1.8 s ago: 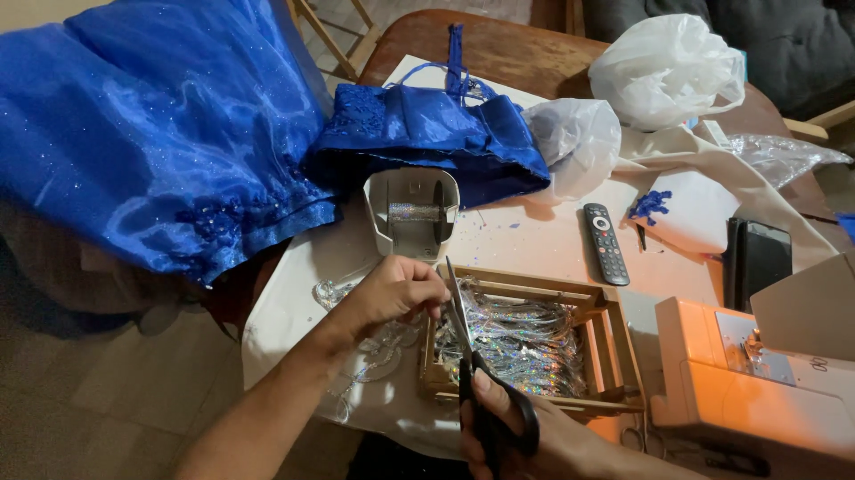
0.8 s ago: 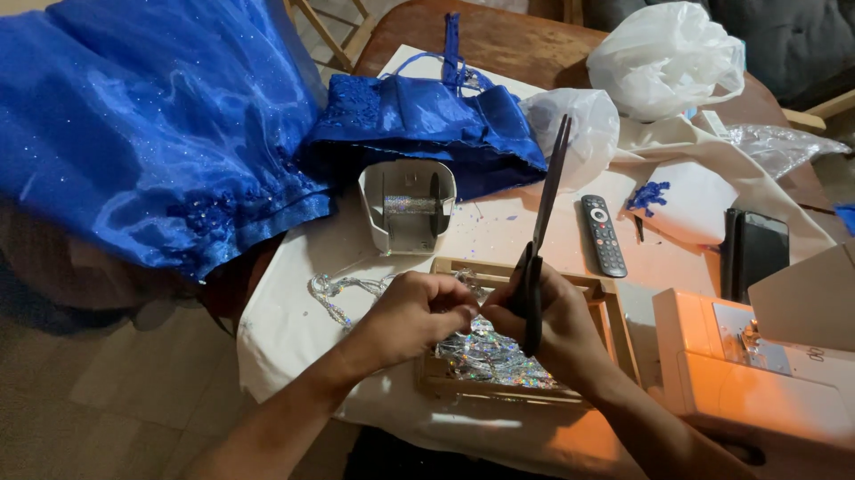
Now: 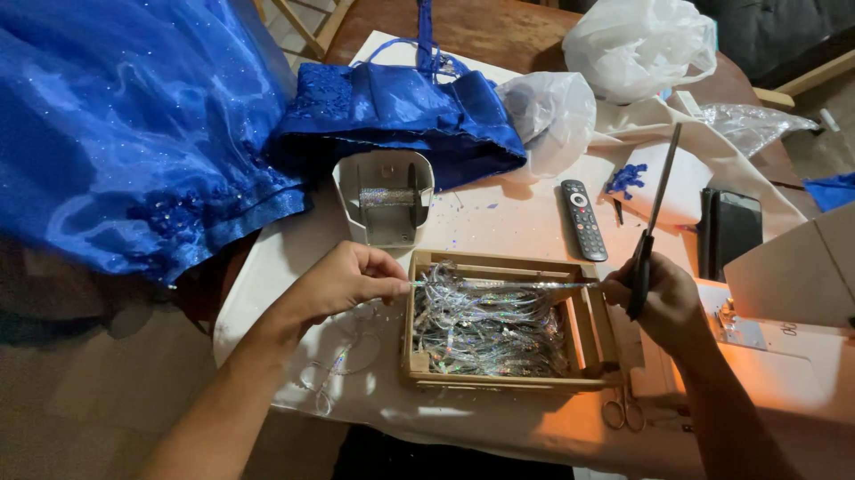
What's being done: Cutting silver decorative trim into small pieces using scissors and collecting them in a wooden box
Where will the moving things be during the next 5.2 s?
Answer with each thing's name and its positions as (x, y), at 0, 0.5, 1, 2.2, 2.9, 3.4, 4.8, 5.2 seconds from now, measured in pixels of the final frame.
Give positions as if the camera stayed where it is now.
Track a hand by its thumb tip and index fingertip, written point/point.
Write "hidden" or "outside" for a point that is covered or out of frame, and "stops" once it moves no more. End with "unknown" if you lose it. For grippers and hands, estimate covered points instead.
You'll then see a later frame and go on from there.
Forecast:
large black-handled scissors: (648, 237) (644, 238) (499, 411) (461, 350) (531, 248) (651, 232) hidden (463, 350)
silver sequin trim strand: (468, 284) (419, 279) (427, 276) (431, 281) (472, 306) (474, 280) (436, 284) (430, 280)
left hand: (408, 289)/(409, 288) (409, 277)/(407, 286) (422, 274)/(419, 283) (434, 281)/(430, 291) (466, 313)/(468, 318) (428, 283)/(429, 287) (437, 288)/(435, 298) (431, 280)/(428, 292)
right hand: (606, 287)/(621, 281) (604, 286)/(621, 284) (529, 427)/(501, 445) (462, 363)/(476, 429) (479, 311)/(494, 292) (598, 288)/(619, 276) unknown

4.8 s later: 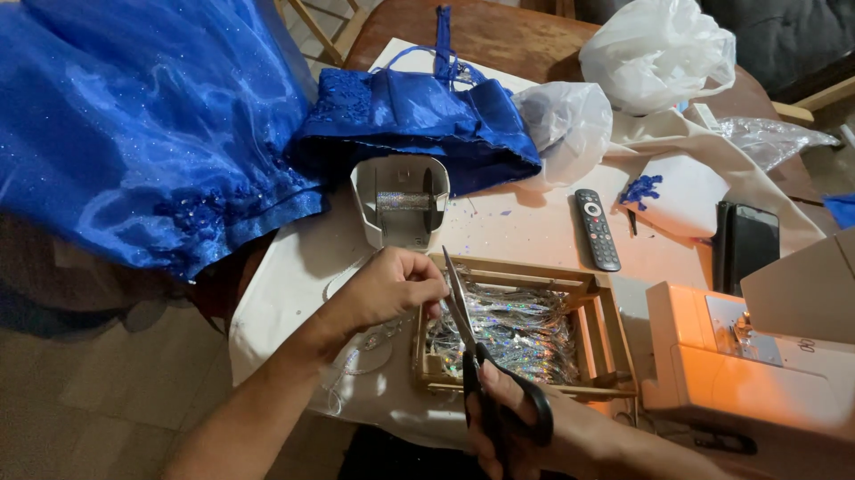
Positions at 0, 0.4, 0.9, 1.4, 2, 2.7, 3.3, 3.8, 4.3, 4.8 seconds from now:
large black-handled scissors: hidden (474, 356) (548, 252) (628, 225) (664, 251) (486, 353) (525, 299) (542, 249) (666, 252) (644, 274)
silver sequin trim strand: (449, 289) (443, 285) (482, 309) (495, 286) (472, 287) (453, 284) (446, 287) (486, 304) (473, 289) (434, 283)
left hand: (450, 293)/(448, 303) (444, 285)/(442, 297) (477, 305)/(474, 318) (466, 292)/(468, 298) (425, 282)/(419, 293) (452, 285)/(448, 297) (448, 290)/(447, 298) (465, 310)/(472, 317) (426, 285)/(422, 293) (429, 282)/(426, 292)

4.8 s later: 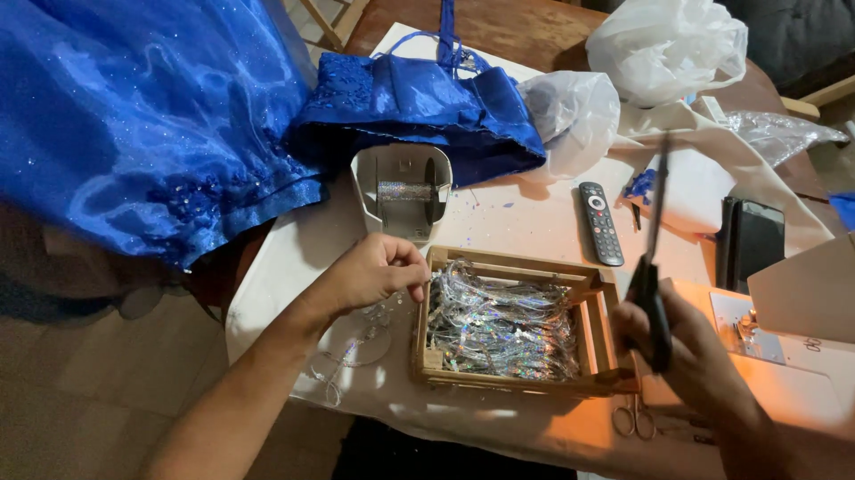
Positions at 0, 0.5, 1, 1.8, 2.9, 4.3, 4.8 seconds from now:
large black-handled scissors: (648, 269) (489, 354) (477, 348) (546, 241) (666, 243) (654, 243) (647, 243)
silver sequin trim strand: (434, 276) (450, 277) (446, 276) (488, 305) (458, 278) (472, 281) (472, 281)
left hand: (429, 275)/(426, 285) (449, 275)/(445, 288) (449, 275)/(444, 289) (483, 310)/(490, 318) (398, 275)/(400, 279) (424, 274)/(418, 284) (421, 277)/(416, 286)
right hand: (619, 313)/(628, 328) (510, 376)/(498, 446) (484, 367)/(493, 424) (492, 310)/(515, 285) (627, 298)/(642, 288) (621, 302)/(637, 286) (621, 305)/(633, 292)

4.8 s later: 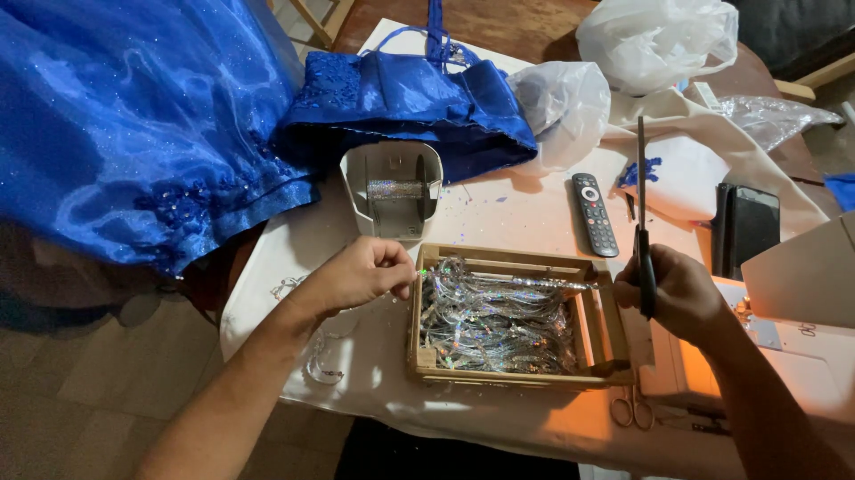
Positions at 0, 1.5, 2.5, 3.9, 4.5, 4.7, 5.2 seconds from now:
large black-handled scissors: (643, 233) (470, 352) (587, 231) (484, 350) (478, 349) (522, 291) (549, 242)
silver sequin trim strand: (468, 277) (438, 279) (498, 282) (449, 285) (434, 279) (449, 288) (489, 305)
left hand: (415, 275)/(411, 284) (439, 280)/(436, 291) (465, 292)/(466, 300) (448, 284)/(442, 293) (435, 280)/(429, 291) (449, 289)/(448, 299) (482, 305)/(490, 312)
right hand: (618, 296)/(629, 283) (476, 369)/(482, 423) (540, 296)/(561, 272) (504, 376)/(496, 427) (485, 379)/(496, 438) (492, 377)/(499, 351) (493, 309)/(513, 284)

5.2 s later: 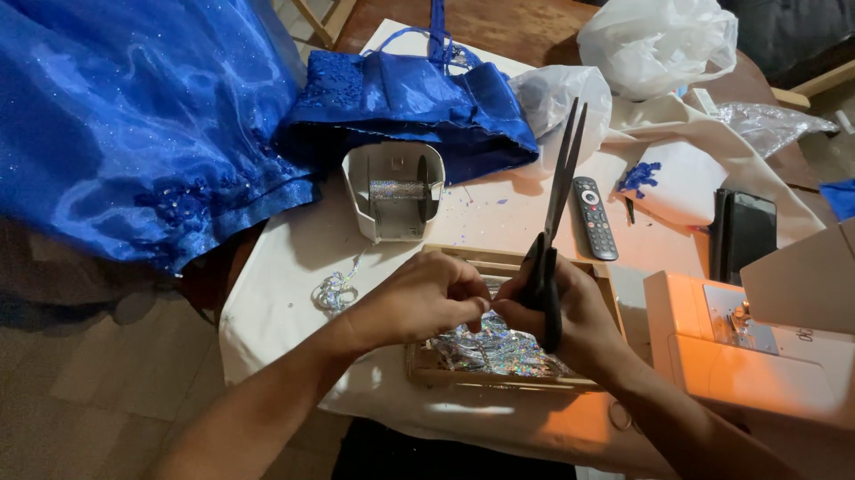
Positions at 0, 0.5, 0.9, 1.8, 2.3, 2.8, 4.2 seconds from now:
large black-handled scissors: (549, 243) (656, 229) (658, 234) (492, 353) (477, 348) (534, 249) (654, 240)
silver sequin trim strand: (489, 305) (494, 281) (472, 279) (447, 278) (442, 276) (478, 304) (428, 276)
left hand: (482, 305)/(490, 312) (448, 283)/(444, 293) (421, 275)/(414, 286) (446, 280)/(442, 289) (442, 278)/(436, 290) (475, 306)/(472, 319) (422, 277)/(415, 285)
right hand: (493, 310)/(512, 285) (602, 286)/(619, 277) (618, 287)/(632, 278) (512, 386)/(499, 431) (479, 376)/(500, 428) (485, 314)/(496, 296) (619, 292)/(628, 292)

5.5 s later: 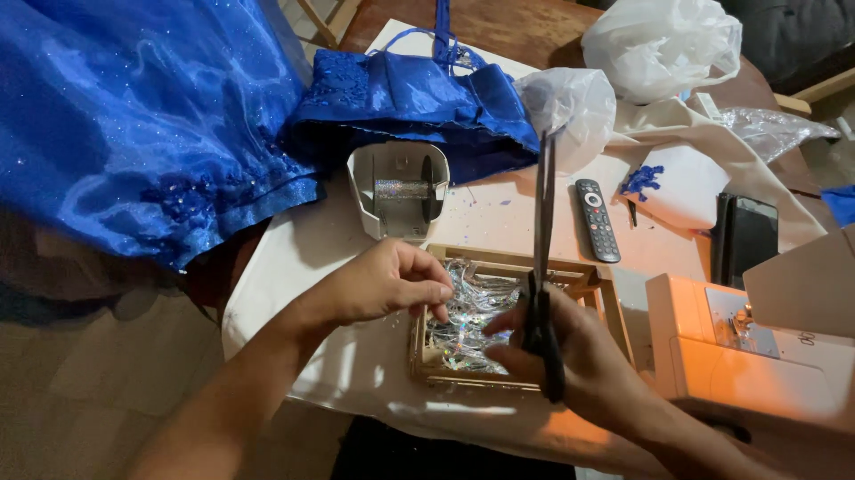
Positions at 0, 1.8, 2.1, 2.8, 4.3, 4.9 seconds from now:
large black-handled scissors: (540, 280) (570, 346) (495, 371) (491, 346) (534, 254) (508, 262)
silver sequin trim strand: (450, 292) (435, 276) (448, 278) (436, 282) (454, 284) (447, 287)
left hand: (451, 295)/(451, 301) (431, 276)/(428, 285) (449, 277)/(443, 288) (438, 281)/(432, 292) (448, 289)/(454, 295) (444, 292)/(451, 291)
right hand: (488, 357)/(495, 339) (627, 404)/(565, 404) (518, 390)/(504, 443) (496, 391)/(503, 419) (498, 322)/(515, 291) (480, 329)/(495, 300)

